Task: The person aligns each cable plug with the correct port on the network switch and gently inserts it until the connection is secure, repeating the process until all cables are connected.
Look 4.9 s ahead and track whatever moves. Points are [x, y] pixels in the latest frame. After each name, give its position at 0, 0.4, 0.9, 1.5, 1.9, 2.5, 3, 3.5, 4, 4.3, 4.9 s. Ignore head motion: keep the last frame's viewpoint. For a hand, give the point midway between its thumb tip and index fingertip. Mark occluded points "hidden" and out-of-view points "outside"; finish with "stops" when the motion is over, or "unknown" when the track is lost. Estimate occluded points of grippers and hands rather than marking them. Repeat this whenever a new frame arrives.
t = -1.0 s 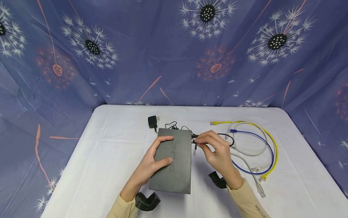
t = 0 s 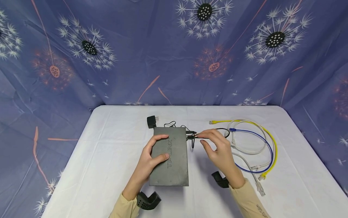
black ethernet cable: [225, 130] [216, 130] stops
right hand: [203, 138] [210, 138] [215, 138] [227, 139] [232, 140] [234, 141] [233, 144] [233, 145] [234, 145] [236, 146] [238, 145]

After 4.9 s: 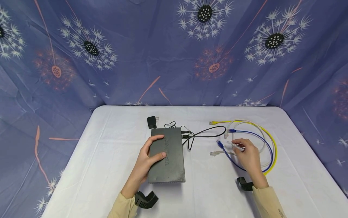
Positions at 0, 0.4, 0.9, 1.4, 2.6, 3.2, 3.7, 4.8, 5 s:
white ethernet cable: [264, 139] [262, 137] [258, 135] [254, 134] [243, 134] [239, 140] [235, 143] stops
right hand: [237, 145] [237, 144] [235, 142] [234, 141] [221, 142] [209, 144] [203, 146] [198, 144] [198, 144]

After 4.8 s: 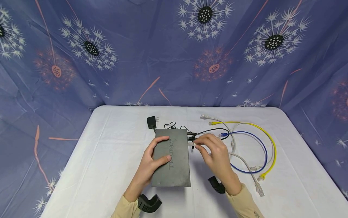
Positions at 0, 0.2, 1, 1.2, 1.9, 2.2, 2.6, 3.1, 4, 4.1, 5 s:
right hand: [197, 144] [198, 144] [198, 144] [198, 144] [196, 144] [196, 144] [195, 143] [195, 140] [209, 141] [213, 141] [233, 134]

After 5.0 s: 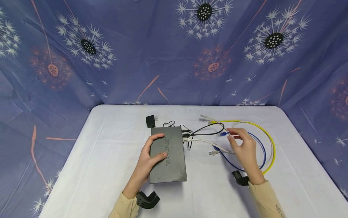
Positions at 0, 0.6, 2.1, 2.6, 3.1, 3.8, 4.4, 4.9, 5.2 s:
blue ethernet cable: [265, 152] [265, 152] [265, 152] [265, 152] [265, 152] [266, 150] [270, 147] [271, 145] [272, 144]

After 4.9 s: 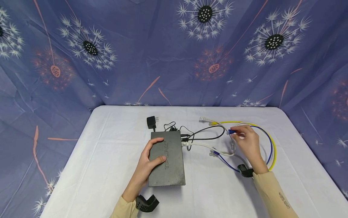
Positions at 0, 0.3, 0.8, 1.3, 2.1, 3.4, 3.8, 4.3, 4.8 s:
blue ethernet cable: [271, 146] [272, 144] [275, 144] [270, 139] [277, 153] [255, 147] [250, 144] [246, 142] [245, 141]
right hand: [236, 131] [237, 130] [237, 128] [234, 129] [227, 137] [204, 150] [199, 150] [197, 151] [197, 152]

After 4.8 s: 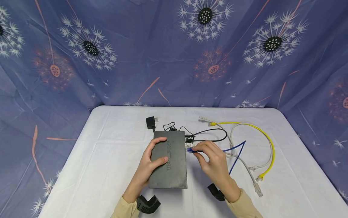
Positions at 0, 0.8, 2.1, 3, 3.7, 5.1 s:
blue ethernet cable: [245, 142] [242, 140] [242, 140] [240, 137] stops
right hand: [196, 152] [195, 152] [195, 150] [216, 148] [239, 152] [261, 176]

